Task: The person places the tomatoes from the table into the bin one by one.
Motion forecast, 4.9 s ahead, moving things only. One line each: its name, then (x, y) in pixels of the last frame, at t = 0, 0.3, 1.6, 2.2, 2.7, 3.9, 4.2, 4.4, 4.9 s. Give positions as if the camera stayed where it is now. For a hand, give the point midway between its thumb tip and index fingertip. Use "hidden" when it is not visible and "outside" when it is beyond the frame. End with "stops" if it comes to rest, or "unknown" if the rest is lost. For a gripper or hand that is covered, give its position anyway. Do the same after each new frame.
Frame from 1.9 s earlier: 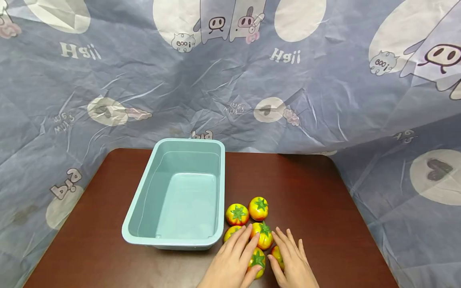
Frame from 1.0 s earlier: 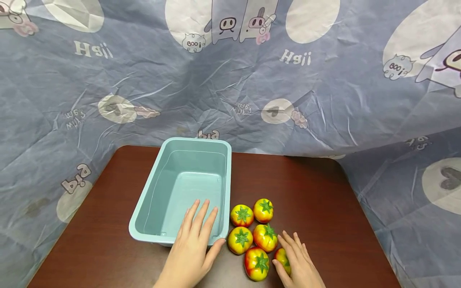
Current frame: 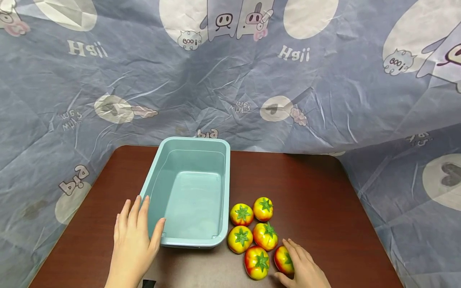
yellow-red tomato: (285, 259) (285, 259) (285, 258) (279, 245) (271, 230) (221, 204) (209, 204) (204, 207) (201, 214)
left hand: (161, 208) (146, 207) (138, 212) stops
right hand: (283, 260) (284, 260) (286, 258) (280, 243) (272, 229) (220, 204) (208, 205) (203, 207) (200, 215)

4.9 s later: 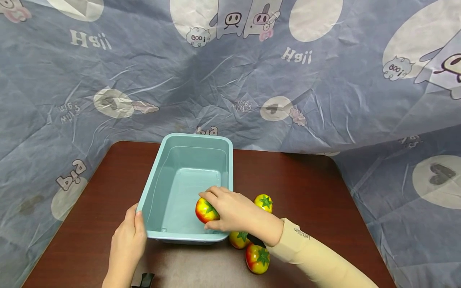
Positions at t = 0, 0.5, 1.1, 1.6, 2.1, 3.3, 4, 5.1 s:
yellow-red tomato: (207, 210) (207, 221) (206, 225) stops
yellow-red tomato: (263, 204) (263, 204) (263, 204) (263, 204) (263, 204) (261, 204) (260, 204) (260, 185)
right hand: (206, 211) (207, 210) (227, 200) (253, 190) (262, 199) (261, 204) (261, 205) (260, 185)

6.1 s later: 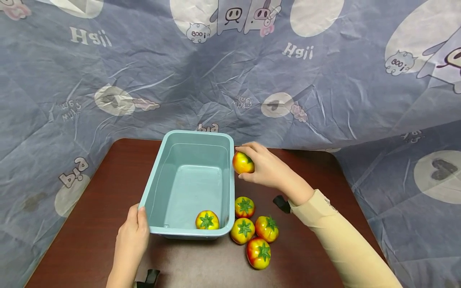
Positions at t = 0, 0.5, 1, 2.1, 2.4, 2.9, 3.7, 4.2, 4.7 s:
yellow-red tomato: (243, 162) (229, 162) (213, 170) (211, 189) (215, 189) (192, 188) stops
right hand: (243, 162) (228, 161) (213, 170) (210, 190) (212, 187) (232, 173) (249, 188) (247, 197) (244, 201)

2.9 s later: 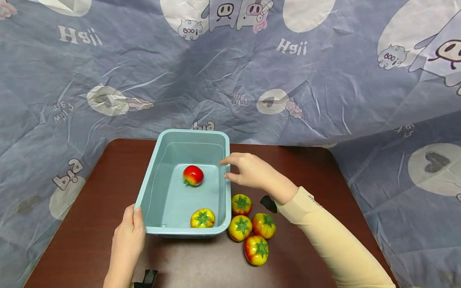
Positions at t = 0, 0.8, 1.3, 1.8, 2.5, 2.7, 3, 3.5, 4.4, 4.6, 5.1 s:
yellow-red tomato: (241, 205) (241, 205) (241, 205) (241, 205) (240, 205) (239, 205) (238, 206) (238, 206) (241, 186) (242, 178) (240, 167)
right hand: (227, 171) (245, 186) (243, 195) (240, 198) (238, 204) (238, 205) (239, 206) (238, 205) (243, 186) (244, 178) (241, 163)

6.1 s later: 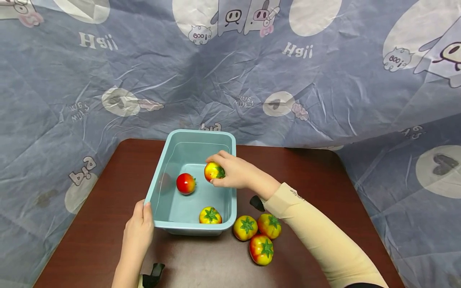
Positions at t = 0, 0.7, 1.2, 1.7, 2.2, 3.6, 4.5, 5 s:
yellow-red tomato: (269, 226) (269, 226) (269, 226) (269, 226) (269, 226) (269, 225) (268, 224) (269, 202)
right hand: (214, 172) (213, 178) (221, 174) (248, 170) (261, 194) (272, 227) (271, 224) (271, 203)

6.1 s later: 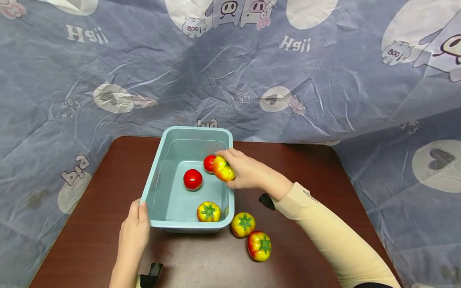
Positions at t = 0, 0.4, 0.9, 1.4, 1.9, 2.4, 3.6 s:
yellow-red tomato: (224, 169) (213, 173) (207, 184) (213, 180) stops
right hand: (226, 168) (215, 174) (210, 180) (222, 177) (245, 172) (253, 191) (248, 218)

